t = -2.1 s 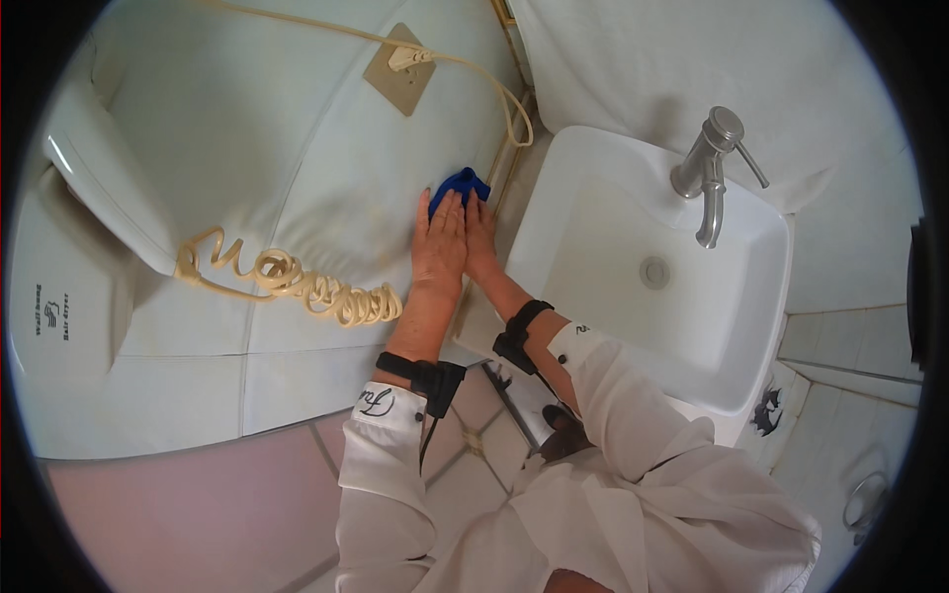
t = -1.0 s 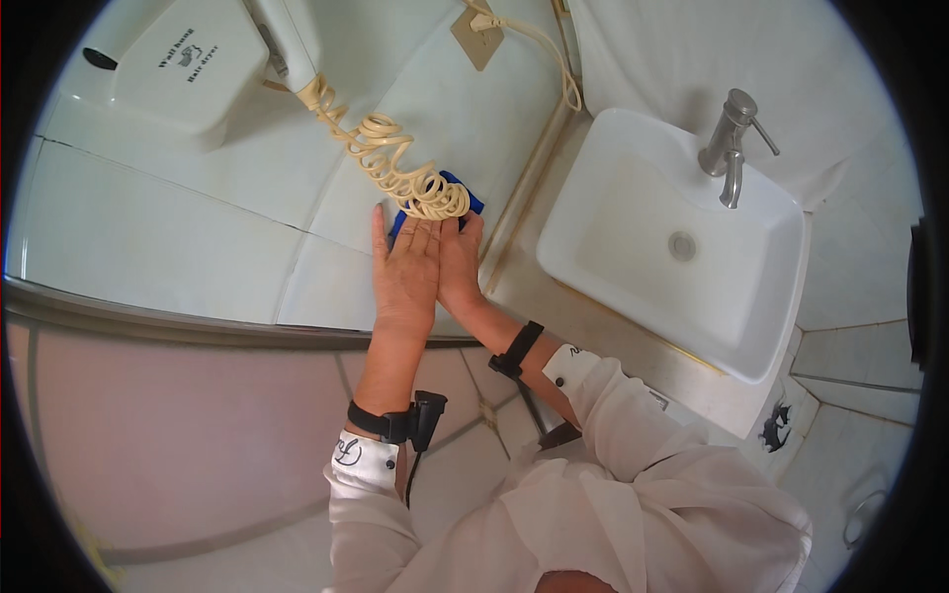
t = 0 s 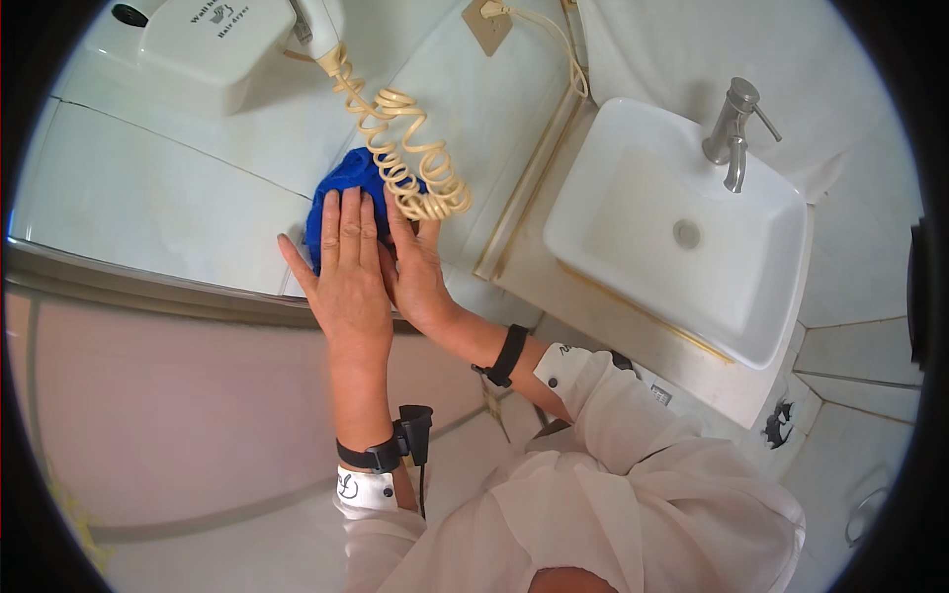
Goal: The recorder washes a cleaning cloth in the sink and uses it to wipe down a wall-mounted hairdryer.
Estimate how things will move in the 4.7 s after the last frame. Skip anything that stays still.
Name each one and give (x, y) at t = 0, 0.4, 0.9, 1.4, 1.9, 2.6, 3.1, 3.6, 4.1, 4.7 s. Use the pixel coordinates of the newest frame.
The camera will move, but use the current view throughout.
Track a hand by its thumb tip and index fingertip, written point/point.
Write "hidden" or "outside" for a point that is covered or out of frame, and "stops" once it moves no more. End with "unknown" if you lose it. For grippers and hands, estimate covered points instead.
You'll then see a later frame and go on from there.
blue cleaning cloth: (353, 190) (424, 230) (455, 255) (446, 289) (409, 282) (337, 244) (315, 177) (308, 179) (332, 162) (225, 13)
left hand: (366, 246)/(364, 197) (420, 273)/(421, 228) (452, 296)/(455, 258) (443, 331)/(448, 293) (403, 329)/(408, 285) (342, 295)/(330, 248) (338, 252)/(312, 190) (315, 255)/(271, 198) (321, 227)/(298, 204) (213, 141)/(195, 123)
right hand: (382, 246)/(391, 185) (426, 266)/(441, 221) (457, 285)/(472, 248) (458, 309)/(462, 287) (423, 301)/(428, 274) (357, 271)/(357, 228) (340, 191)/(333, 156) (320, 197)/(329, 148) (328, 215)/(342, 141) (253, 83)/outside

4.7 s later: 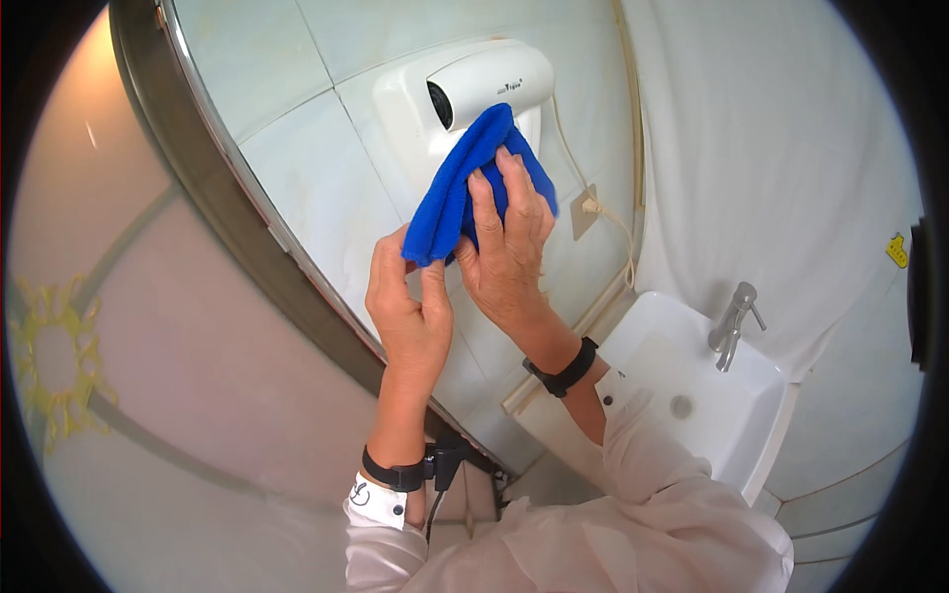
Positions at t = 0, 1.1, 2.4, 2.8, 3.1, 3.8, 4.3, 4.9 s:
blue cleaning cloth: (469, 175) (429, 126) (533, 47) (600, 81) (573, 173) (569, 39) (532, 28) (558, 107)
white hair dryer with coiled cord: (492, 83) (492, 83) (492, 83) (495, 86) (485, 85) (483, 83) (471, 85) (472, 89)
left hand: (434, 247)/(424, 228) (447, 224)/(368, 160) (536, 236)/(491, 203) (521, 203)/(521, 205) (519, 203)/(524, 210) (525, 201)/(525, 212) (518, 200)/(524, 220) (519, 197)/(531, 216)
right hand: (458, 223)/(475, 170) (418, 134)/(391, 110) (539, 26)/(535, 17) (621, 53)/(585, 44) (592, 163)/(560, 161) (552, 21)/(529, 20) (536, 14)/(511, 20) (556, 91)/(517, 97)

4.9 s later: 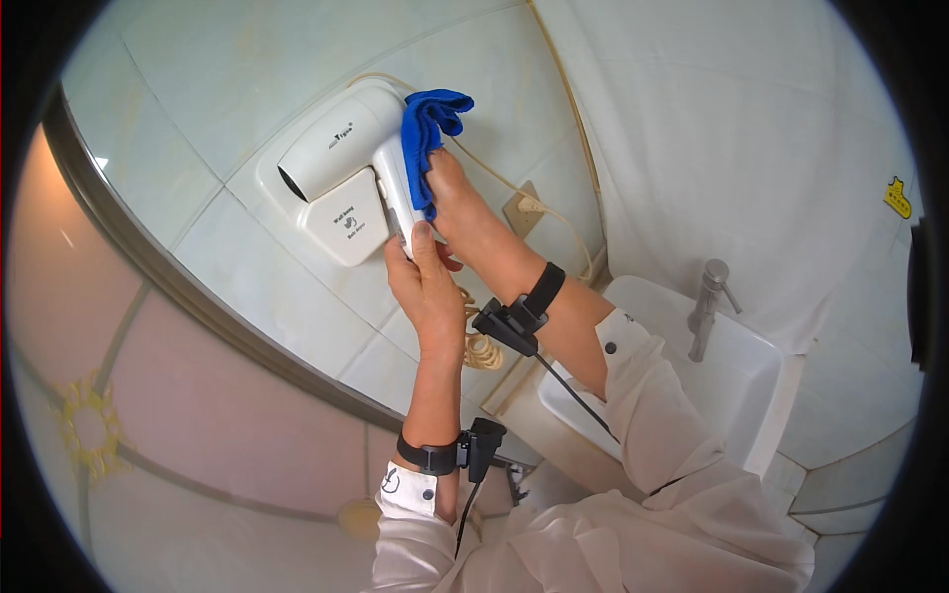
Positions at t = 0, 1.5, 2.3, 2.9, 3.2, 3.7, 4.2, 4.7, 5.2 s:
blue cleaning cloth: (424, 136) (429, 156) (429, 214) (433, 235) (445, 238) (461, 271) (409, 255) (409, 246) (365, 160)
white hair dryer with coiled cord: (353, 148) (299, 188) (315, 323) (323, 346) (318, 347) (317, 362) (277, 341) (268, 242) (257, 235)
left hand: (417, 220)/(433, 231) (376, 259)/(400, 236) (406, 318)/(396, 303) (417, 324)/(406, 311) (412, 325)/(404, 314) (405, 332)/(393, 321) (381, 318)/(375, 310) (371, 244)/(364, 243) (364, 226)/(367, 236)
right hand: (418, 124)/(390, 140) (424, 134)/(399, 153) (412, 228)/(400, 230) (424, 225)/(417, 234) (442, 217)/(430, 227) (446, 300)/(449, 279) (405, 252)/(405, 216) (414, 241)/(401, 222) (361, 158)/(369, 141)

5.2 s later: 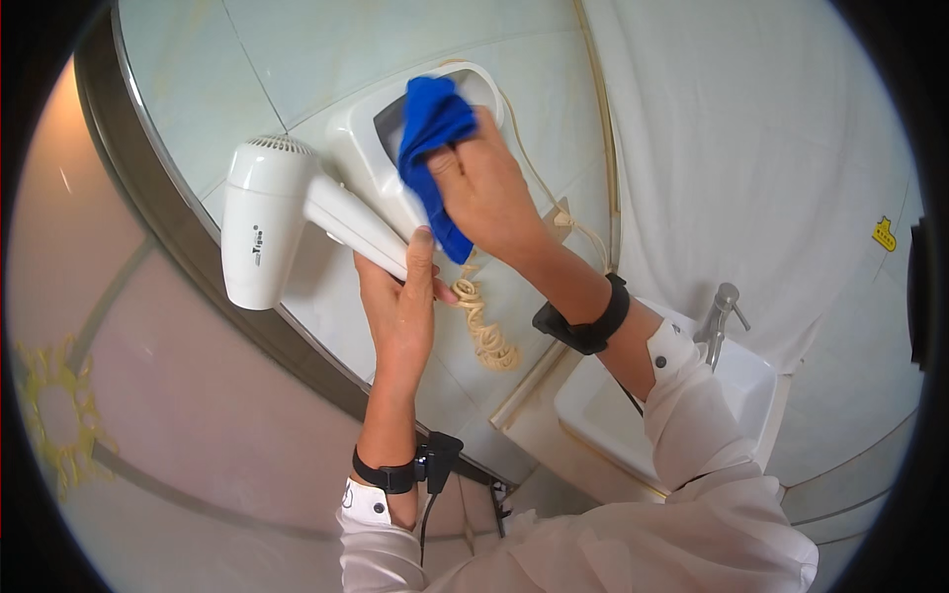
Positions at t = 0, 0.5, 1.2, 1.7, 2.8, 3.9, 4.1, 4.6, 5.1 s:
blue cleaning cloth: (430, 148) (415, 184) (487, 150) (472, 117) (467, 137) (463, 82) (478, 83) (553, 66) (472, 88)
white hair dryer with coiled cord: (285, 219) (287, 196) (302, 184) (307, 186) (311, 185) (314, 185) stops
left hand: (420, 225)/(411, 237) (430, 233)/(407, 231) (444, 231)/(409, 222) (445, 234)/(418, 232) (449, 238)/(411, 233) (440, 236)/(406, 225) (447, 231)/(414, 223) stops
right hand: (429, 145)/(435, 128) (409, 201)/(421, 165) (498, 166)/(478, 126) (515, 118)/(500, 111) (445, 88)/(440, 112) (497, 52)/(479, 47) (509, 70)/(482, 63) (546, 85)/(549, 35) (482, 122)/(417, 132)

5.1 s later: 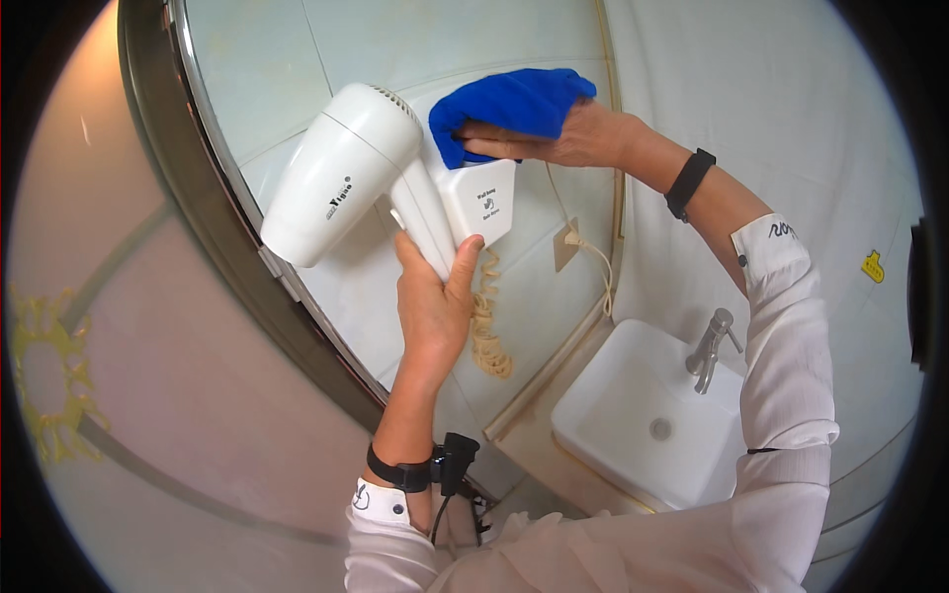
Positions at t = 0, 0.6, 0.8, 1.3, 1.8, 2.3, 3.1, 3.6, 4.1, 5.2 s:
blue cleaning cloth: (507, 107) (532, 98) (534, 104) (536, 171) (507, 380) (520, 451) (521, 500) (491, 501) (539, 489) (586, 477)
white hair dryer with coiled cord: (356, 175) (348, 178) (350, 180) (369, 195) (392, 338) (480, 382) (483, 409) (455, 402) (520, 390) (558, 397)
left hand: (477, 236)/(439, 236) (467, 234)/(437, 222) (471, 232)/(446, 226) (477, 243)/(460, 247) (500, 382)/(488, 366) (558, 436)/(545, 399) (530, 532)/(537, 490) (520, 514)/(516, 480) (552, 497)/(545, 474) (585, 512)/(560, 479)
right hand: (511, 139)/(454, 141) (537, 128)/(511, 113) (533, 135)/(510, 123) (538, 179)/(528, 153) (514, 449)/(505, 374) (518, 451)/(566, 371) (517, 503)/(525, 410) (500, 504)/(530, 417) (537, 491)/(574, 418) (593, 481)/(629, 403)

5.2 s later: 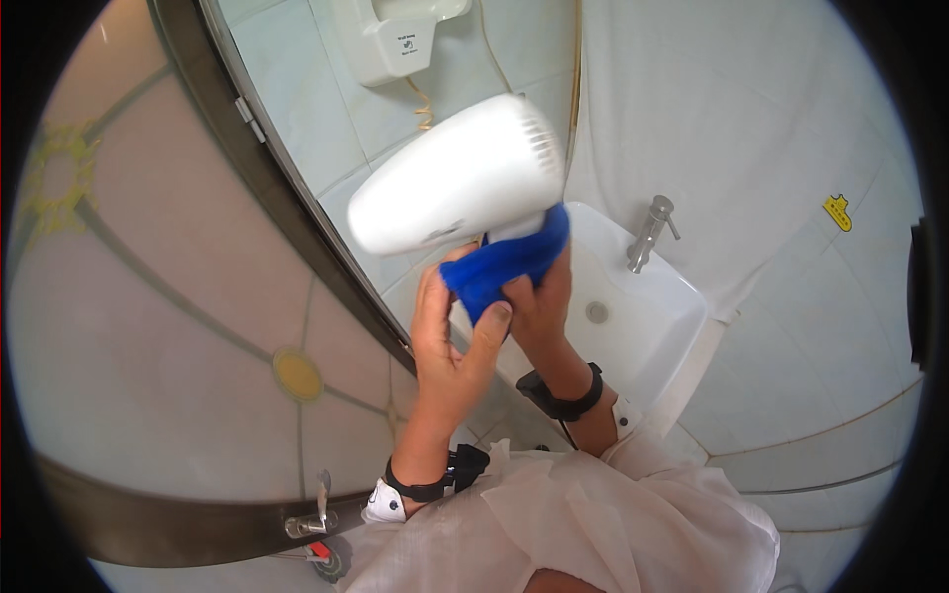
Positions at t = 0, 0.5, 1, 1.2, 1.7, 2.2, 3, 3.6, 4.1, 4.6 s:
blue cleaning cloth: (501, 267) (451, 294) (449, 303) (454, 307) (478, 324) (516, 295) (509, 309) (558, 322) (539, 290) (560, 303)
white hair dryer with coiled cord: (466, 181) (369, 267) (332, 264) (335, 261) (363, 249) (420, 239) (468, 242) (465, 267) (493, 265) (521, 282)
left hand: (502, 300)/(475, 265) (414, 300)/(434, 278) (347, 288)/(389, 261) (354, 289)/(392, 258) (398, 287)/(421, 250) (448, 282)/(455, 259) (420, 299)/(491, 262) (450, 323)/(489, 281) (523, 304)/(481, 292) (533, 314)/(495, 320)
right hand: (505, 263)/(537, 200) (446, 312)/(466, 242) (451, 329)/(471, 256) (457, 326)/(475, 260) (463, 342)/(487, 273) (490, 295)/(495, 237) (509, 297)/(530, 235) (515, 334)/(535, 266) (532, 296)/(548, 226) (561, 303)/(556, 207)

